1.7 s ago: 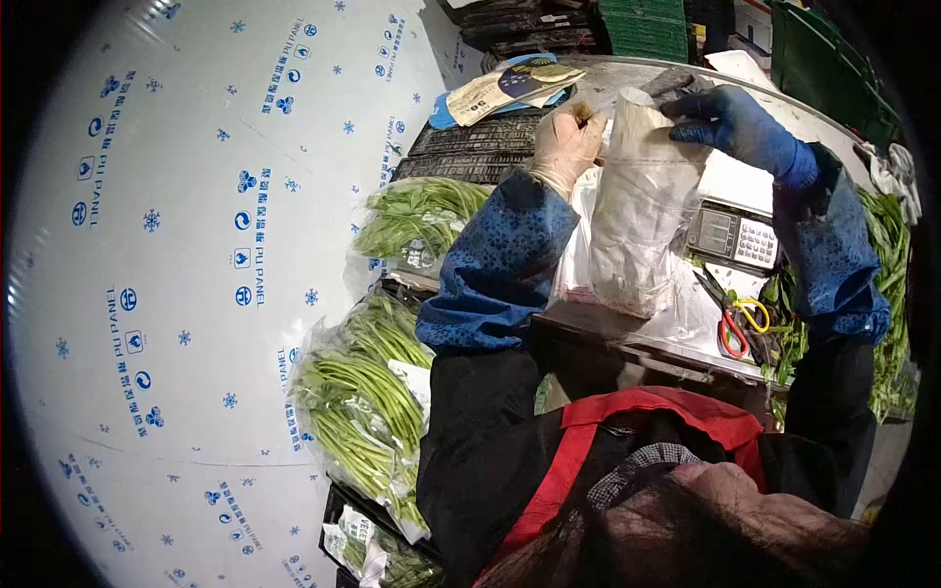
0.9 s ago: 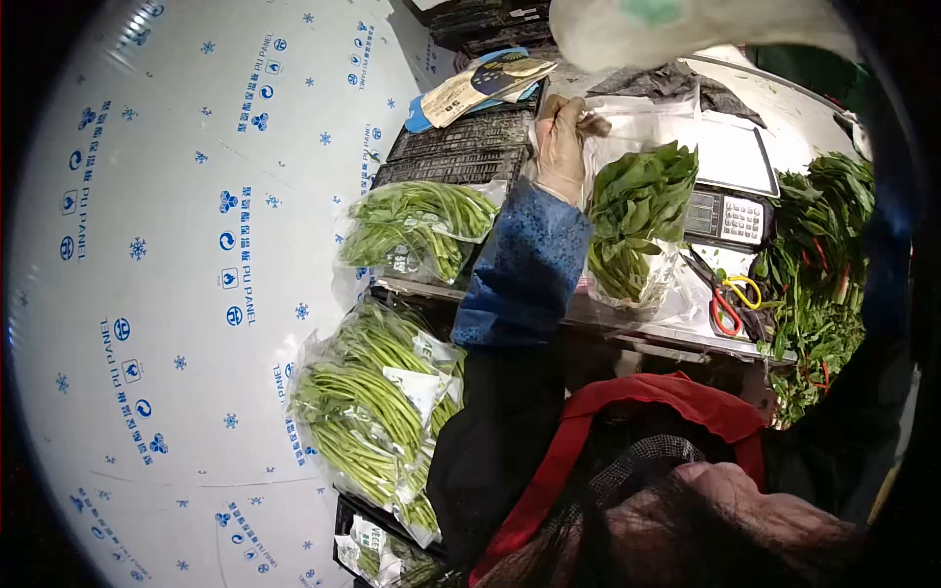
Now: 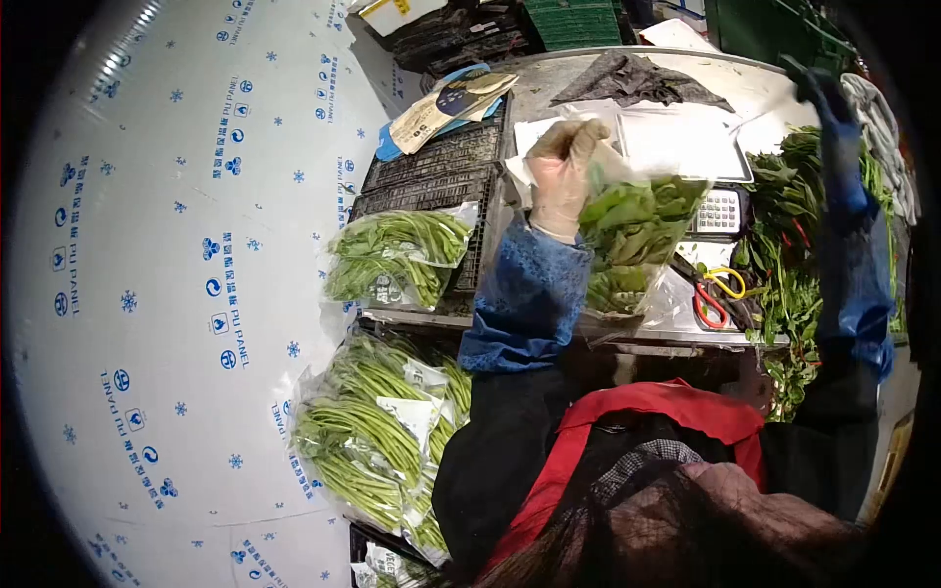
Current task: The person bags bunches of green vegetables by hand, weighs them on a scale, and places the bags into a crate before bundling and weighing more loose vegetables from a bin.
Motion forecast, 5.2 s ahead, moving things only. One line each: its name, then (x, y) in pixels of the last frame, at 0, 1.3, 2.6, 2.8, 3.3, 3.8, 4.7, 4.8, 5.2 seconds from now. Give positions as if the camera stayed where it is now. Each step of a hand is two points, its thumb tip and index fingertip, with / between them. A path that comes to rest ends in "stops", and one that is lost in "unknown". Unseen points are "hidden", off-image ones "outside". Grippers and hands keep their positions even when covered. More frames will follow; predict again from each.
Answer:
white printed woven sack sheet: (765, 106) (606, 197) (520, 257) (550, 224) (564, 214) (570, 214) (564, 213) (573, 217) (614, 204)
clear plastic bag of greens: (629, 235) (561, 240) (381, 322) (410, 349) (416, 355) (430, 355) (420, 361) stops
left hand: (599, 127)/(596, 128) (494, 291)/(520, 293) (326, 309)/(317, 314) (354, 338)/(342, 348) (456, 350)/(427, 359) (446, 386)/(453, 381) (536, 265)/(523, 244) (569, 262)/(557, 234) (647, 207)/(637, 184)
right hand: (808, 87)/(795, 71) (646, 214)/(641, 220) (548, 231)/(537, 228) (628, 229)/(620, 225) (665, 220)/(666, 203) (668, 221)/(666, 207) (631, 268)/(632, 266) (644, 278)/(650, 266) (876, 243)/(892, 244)

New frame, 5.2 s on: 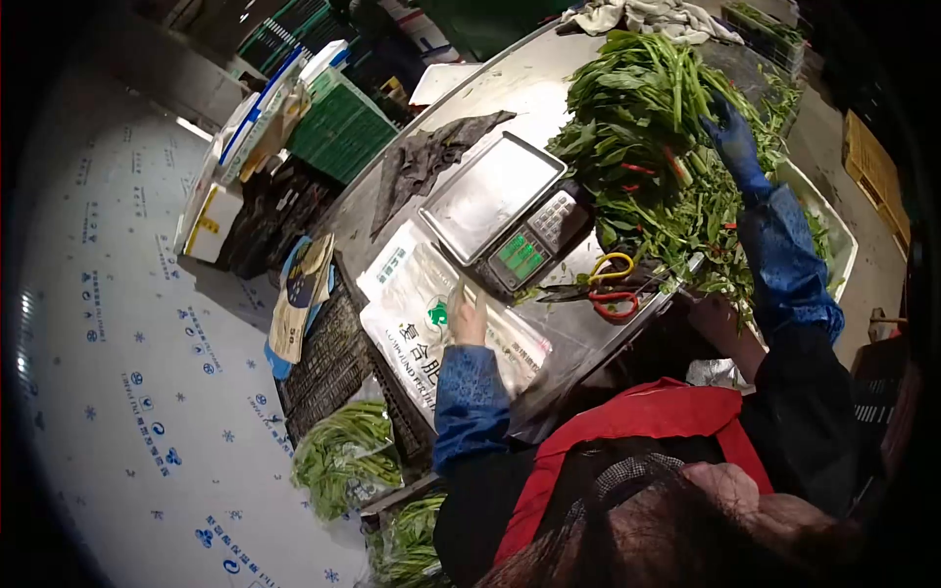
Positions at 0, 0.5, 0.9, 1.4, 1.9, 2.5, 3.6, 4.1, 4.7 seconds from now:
white printed woven sack sheet: (448, 326) (467, 341) stops
small bunch of leafy greens: (682, 91) (671, 68) (684, 71) (622, 77) (518, 97) (500, 172) (506, 178) stops
bunch of leafy greens: hidden hidden hidden hidden hidden (672, 67) (724, 59) (745, 109) (755, 113)
left hand: (484, 293)/(463, 280) (659, 68)/(635, 53) (691, 88)/(681, 83) (634, 66)/(627, 58) (538, 114)/(527, 100) (512, 213)/(491, 175) (679, 32)/(705, 34) (756, 98)/(770, 102) (734, 84)/(746, 91)
right hand: (700, 114)/(716, 93) (673, 80)/(688, 62) (685, 69)/(689, 63) (679, 114)/(659, 84) (695, 67)/(696, 62) (704, 88)/(708, 63) (766, 107)/(766, 68) (783, 168)/(788, 124) (782, 200)/(784, 186)

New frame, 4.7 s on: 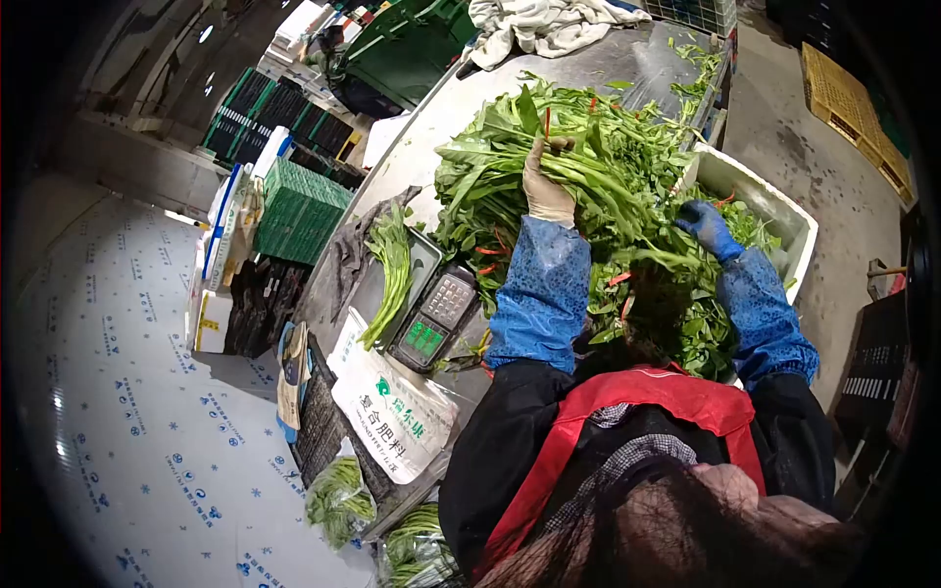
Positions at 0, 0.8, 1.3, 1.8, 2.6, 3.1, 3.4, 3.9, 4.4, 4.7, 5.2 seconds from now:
bunch of leafy greens: (570, 165) (573, 162) (645, 177) (669, 182) (614, 168) (605, 165) (565, 158) (572, 157) (584, 158) (663, 158) (644, 174)
left hand: (534, 142)/(552, 142) (588, 127)/(612, 136) (612, 183)/(606, 149) (618, 186)/(595, 149) (597, 116)/(603, 110) (586, 131)/(591, 125) (552, 130)/(554, 124) (546, 142)/(550, 128) (557, 128)/(568, 113) (640, 111)/(637, 92) (664, 177)/(651, 165)
right hand: (677, 224)/(682, 202) (649, 225)/(664, 148) (663, 210)/(649, 205) (681, 212)/(665, 198) (660, 190)/(656, 173) (628, 206)/(615, 156) (690, 241)/(691, 234) (688, 213)/(683, 206) (673, 241)/(674, 229) (642, 199)/(644, 152) (640, 202)/(632, 199)

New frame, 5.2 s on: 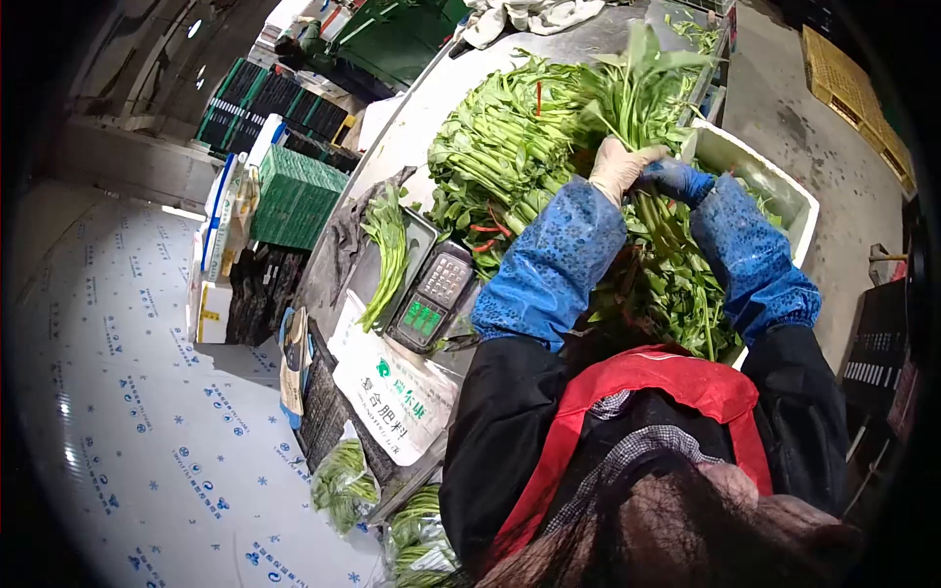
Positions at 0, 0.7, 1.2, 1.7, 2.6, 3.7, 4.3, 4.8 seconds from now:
bunch of leafy greens: (640, 147) (495, 139) (345, 237) (378, 265) stops
bunch of leafy greens: hidden hidden hidden (482, 146) (495, 132) (522, 88) (592, 118) (572, 135)
left hand: (660, 150)/(647, 139) (490, 109)/(494, 111) (355, 235)/(340, 236) (393, 265)/(357, 261) (491, 145)/(482, 124) (450, 109)/(496, 84) (601, 132)/(615, 127) (557, 117)/(568, 106)
right hand: (636, 176)/(628, 173) (692, 203)/(697, 189) (565, 141)/(557, 122) (504, 141)/(513, 88) (501, 127)/(500, 94) (609, 155)/(587, 97) (637, 161)/(638, 143) (678, 206)/(677, 189)

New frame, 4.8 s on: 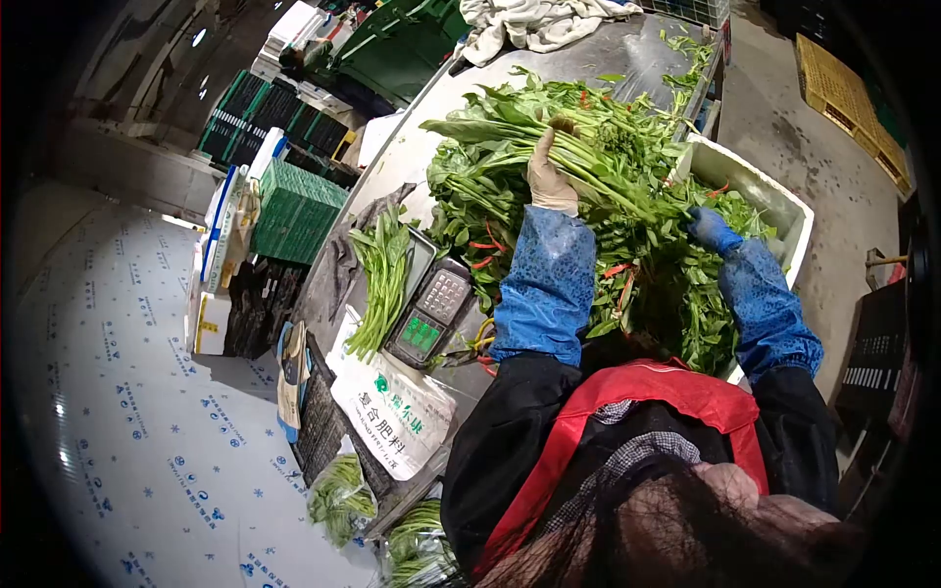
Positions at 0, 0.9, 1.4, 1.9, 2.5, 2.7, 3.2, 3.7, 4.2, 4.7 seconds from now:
bunch of leafy greens: (566, 151) (622, 128) (607, 173) (573, 145) (586, 143) (565, 139) (556, 134) (661, 143) (633, 172) (564, 145)
left hand: (551, 133)/(562, 122) (661, 132)/(654, 127) (601, 135)/(603, 114) (580, 115)/(582, 101) (588, 114)/(594, 107) (554, 110)/(563, 105) (566, 100)/(565, 94) (667, 148)/(613, 85) (646, 176)/(645, 161) (562, 126)/(563, 122)
right hand: (672, 220)/(671, 203) (638, 174)/(645, 139) (625, 213)/(612, 185) (651, 219)/(649, 208) (636, 197)/(636, 189) (677, 216)/(683, 203) (668, 231)/(668, 214) (644, 167)/(631, 150) (632, 175)/(629, 160) (660, 183)/(652, 166)

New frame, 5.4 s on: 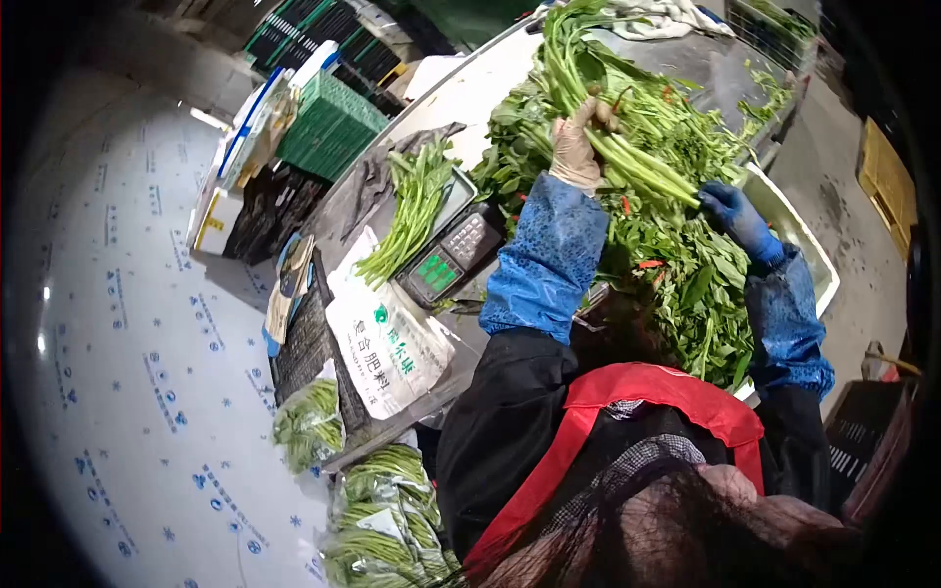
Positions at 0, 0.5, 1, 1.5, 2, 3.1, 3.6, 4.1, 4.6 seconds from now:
bunch of leafy greens: (591, 125) (466, 143) (418, 205) (417, 209) (411, 216) stops
bunch of leafy greens: hidden hidden hidden hidden (503, 111) (529, 96) (539, 78) (576, 10) (632, 77)
left hand: (591, 100)/(598, 92) (435, 132)/(442, 135) (412, 216)/(394, 197) (384, 194)/(368, 176) (436, 162)/(437, 150) (545, 140)/(536, 121) (534, 114)/(527, 113) (562, 129)/(556, 115) (599, 106)/(630, 95)
right hand: (696, 198)/(696, 207) (677, 173)/(672, 176) (608, 145)/(610, 122) (558, 132)/(546, 81) (552, 132)/(527, 85) (561, 120)/(561, 81) (570, 98)/(571, 72) (628, 71)/(631, 43) (696, 171)/(714, 118)

